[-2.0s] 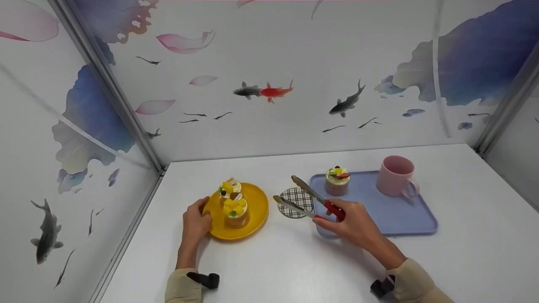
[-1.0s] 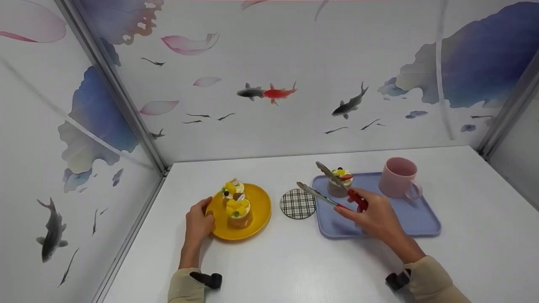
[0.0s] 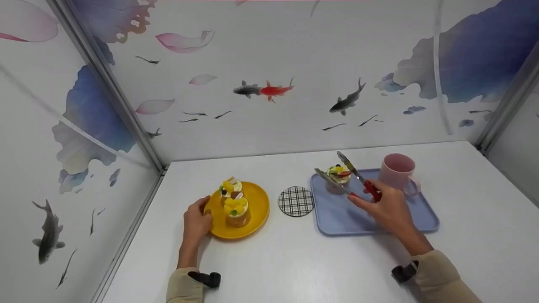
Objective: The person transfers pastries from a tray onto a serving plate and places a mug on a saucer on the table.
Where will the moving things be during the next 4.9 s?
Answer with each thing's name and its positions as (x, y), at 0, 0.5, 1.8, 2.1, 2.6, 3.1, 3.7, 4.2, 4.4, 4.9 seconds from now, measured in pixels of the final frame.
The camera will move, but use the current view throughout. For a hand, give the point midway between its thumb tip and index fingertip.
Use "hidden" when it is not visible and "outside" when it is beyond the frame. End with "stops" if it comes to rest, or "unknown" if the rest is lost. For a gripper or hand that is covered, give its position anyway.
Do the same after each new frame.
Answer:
metal tongs with red handles: (358, 185) (360, 186) (358, 194) (358, 194) (358, 194) (358, 194) (356, 195) (354, 195) (352, 195) (349, 196)
right hand: (360, 192) (361, 193) (362, 202) (362, 202) (361, 201) (361, 200) (359, 200) (356, 200) (355, 201) (351, 203)

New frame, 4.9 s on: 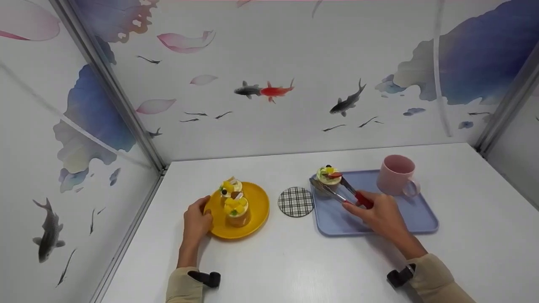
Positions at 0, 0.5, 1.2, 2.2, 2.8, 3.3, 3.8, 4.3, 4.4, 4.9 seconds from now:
metal tongs with red handles: (349, 197) (345, 199) (338, 201) (326, 204) (319, 205) (314, 206) (309, 206) (305, 206) (304, 206) (296, 207)
cupcake with strawberry and fruit topping: (328, 180) (324, 181) (316, 183) (304, 186) (296, 188) (291, 189) (286, 189) (282, 189) (281, 189) (273, 190)
right hand: (351, 203) (347, 206) (339, 207) (329, 212) (321, 212) (316, 212) (312, 213) (307, 212) (306, 213) (297, 212)

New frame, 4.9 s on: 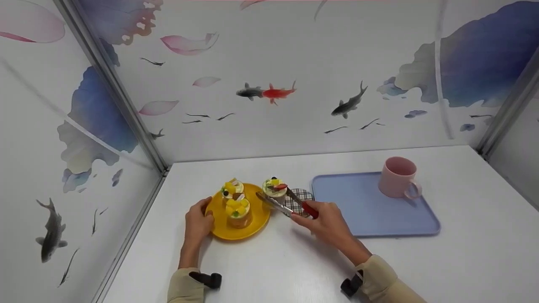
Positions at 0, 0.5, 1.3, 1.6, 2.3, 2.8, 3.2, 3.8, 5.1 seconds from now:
metal tongs with red handles: (297, 209) (290, 209) (281, 210) (283, 212) (289, 216) (290, 217) (299, 215) (313, 209) (340, 213)
cupcake with strawberry and fruit topping: (275, 192) (269, 193) (256, 196) (255, 196) (252, 198) stops
right hand: (299, 214) (294, 218) (286, 220) (287, 222) (295, 225) (294, 225) (302, 223) (316, 211) (342, 214)

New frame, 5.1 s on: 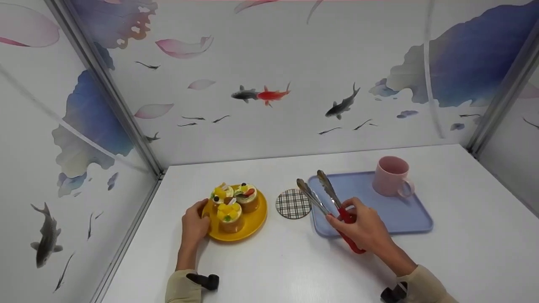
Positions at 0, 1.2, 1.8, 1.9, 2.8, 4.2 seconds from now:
metal tongs with red handles: (335, 212) (356, 218) (370, 223) (372, 222) (391, 232) (398, 240)
left hand: (213, 208) (207, 199) (216, 182) (220, 180) (277, 192) (292, 206)
right hand: (338, 213) (356, 217) (370, 222) (373, 222) (390, 229) (403, 224)

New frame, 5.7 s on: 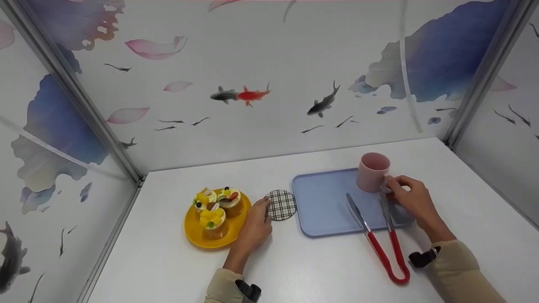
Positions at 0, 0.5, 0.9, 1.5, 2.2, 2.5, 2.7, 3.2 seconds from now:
pink mug: (372, 172) (373, 172) (377, 167) (361, 164) (332, 170) (317, 174) (309, 177) (294, 185)
right hand: (389, 181) (389, 182) (391, 178) (377, 177) (347, 185) (333, 187) (325, 190) (310, 196)

